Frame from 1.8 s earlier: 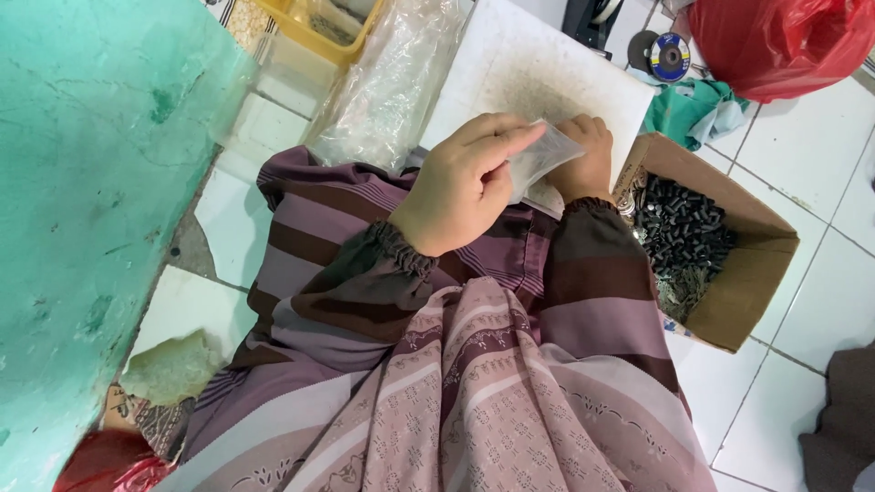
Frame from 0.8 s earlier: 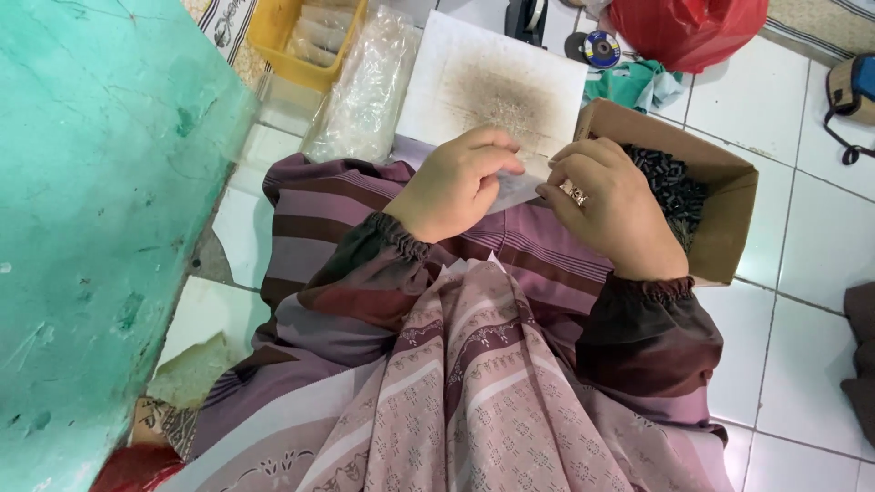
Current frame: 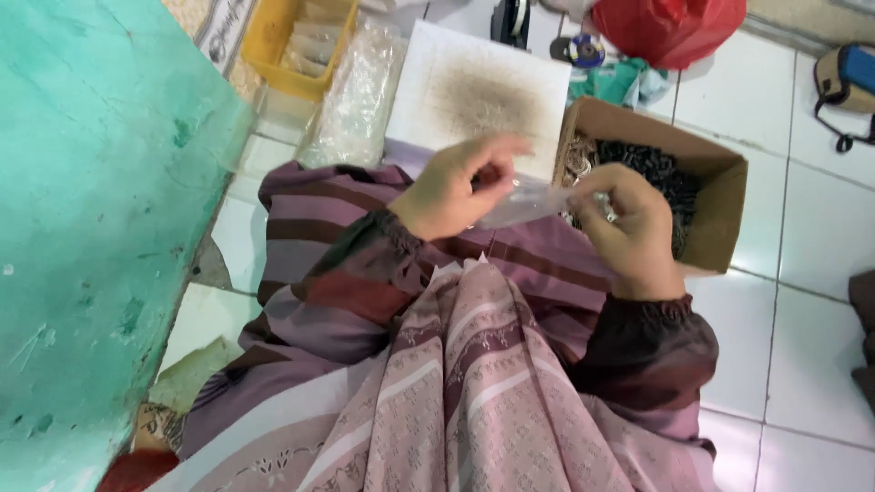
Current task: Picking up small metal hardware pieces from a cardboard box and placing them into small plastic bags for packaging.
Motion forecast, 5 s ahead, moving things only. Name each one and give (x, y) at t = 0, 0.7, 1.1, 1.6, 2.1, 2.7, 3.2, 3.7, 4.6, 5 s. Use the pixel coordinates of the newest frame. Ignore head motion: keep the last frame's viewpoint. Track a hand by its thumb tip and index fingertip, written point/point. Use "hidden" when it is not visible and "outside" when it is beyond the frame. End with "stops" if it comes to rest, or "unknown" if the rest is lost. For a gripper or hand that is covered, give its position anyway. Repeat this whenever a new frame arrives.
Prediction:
small clear plastic bag with metal pieces: (525, 205) (527, 216) (546, 209) (546, 100) (523, 92) (515, 124) stops
left hand: (509, 183)/(527, 146) (525, 214)/(528, 207) (516, 204)/(519, 201) (526, 79)/(530, 76) (497, 108)/(497, 111) (501, 118)/(518, 103) (505, 131)/(512, 96) (501, 116)/(506, 77) (502, 149)/(513, 110) (493, 154)/(500, 134)
right hand: (575, 198)/(568, 191) (542, 204)/(538, 195) (567, 261)/(588, 176) (566, 100)/(572, 99) (540, 131)/(538, 122) (540, 122)/(537, 105) (507, 125)/(518, 99) (510, 118)/(520, 95) (504, 138)/(513, 108) (507, 155)/(519, 126)

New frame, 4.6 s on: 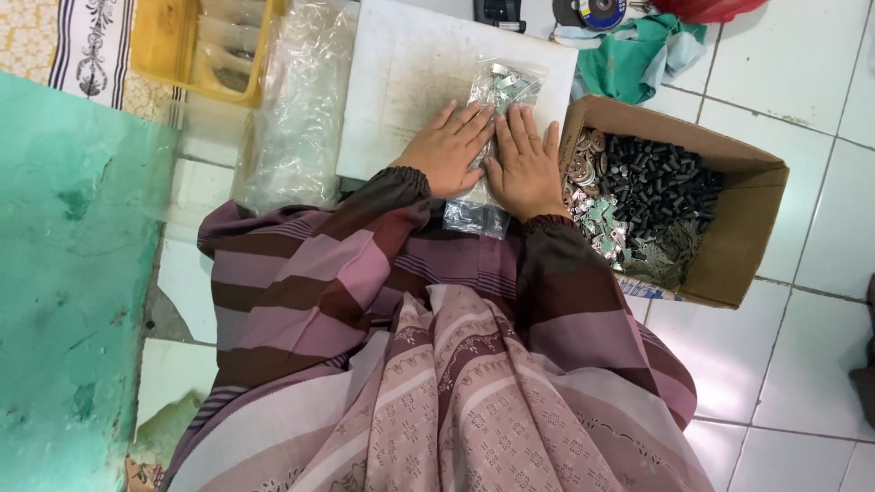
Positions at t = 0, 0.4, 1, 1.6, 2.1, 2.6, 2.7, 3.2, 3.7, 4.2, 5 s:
small clear plastic bag with metal pieces: (494, 144) (492, 145) (489, 159) (494, 147) (490, 151) (487, 148) (490, 144) (486, 152) (484, 153) (487, 152) (488, 167)
left hand: (483, 170)/(497, 123) (472, 182)/(480, 158) (458, 202)/(467, 195) (465, 193)/(457, 191) (465, 183)/(469, 166) (471, 204)/(484, 184) (472, 204)/(483, 183) (470, 198)/(469, 185) (464, 180)/(462, 176) (477, 192)/(463, 190) (462, 185)/(468, 180)
right hand: (485, 159)/(498, 116) (488, 181)/(505, 139) (507, 212)/(501, 198) (514, 192)/(516, 201) (506, 189)/(518, 208) (476, 210)/(494, 192) (468, 216)/(481, 189) (495, 207)/(490, 198) (496, 188)/(502, 177) (491, 183)/(505, 173) (496, 194)/(495, 182)

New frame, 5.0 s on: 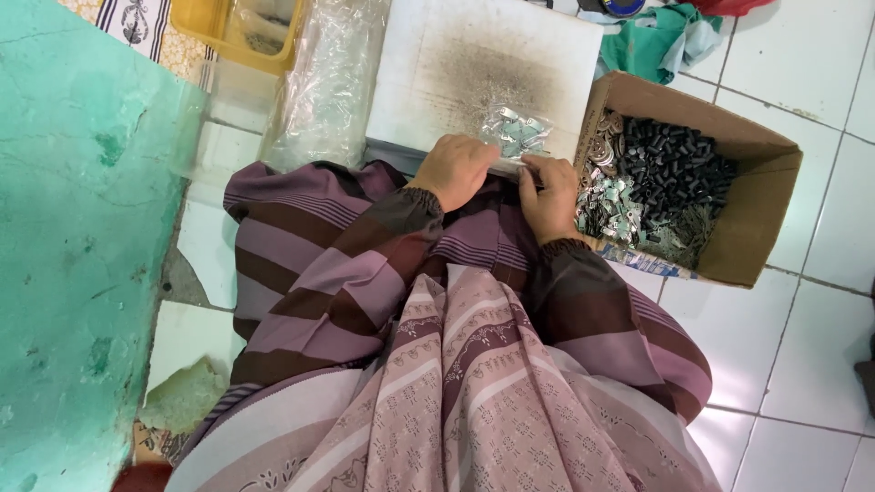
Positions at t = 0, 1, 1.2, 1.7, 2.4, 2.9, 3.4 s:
left hand: (488, 161)/(495, 155) (497, 189)/(510, 157) (493, 185)/(515, 150) (490, 184)/(516, 151) (493, 182)/(516, 149) (498, 181)/(517, 149) (500, 186)/(518, 160)
right hand: (522, 169)/(522, 156) (501, 185)/(512, 151) (496, 187)/(519, 149) (490, 197)/(521, 151) (492, 196)/(521, 150) (503, 183)/(522, 152) (582, 11)/(582, 4)

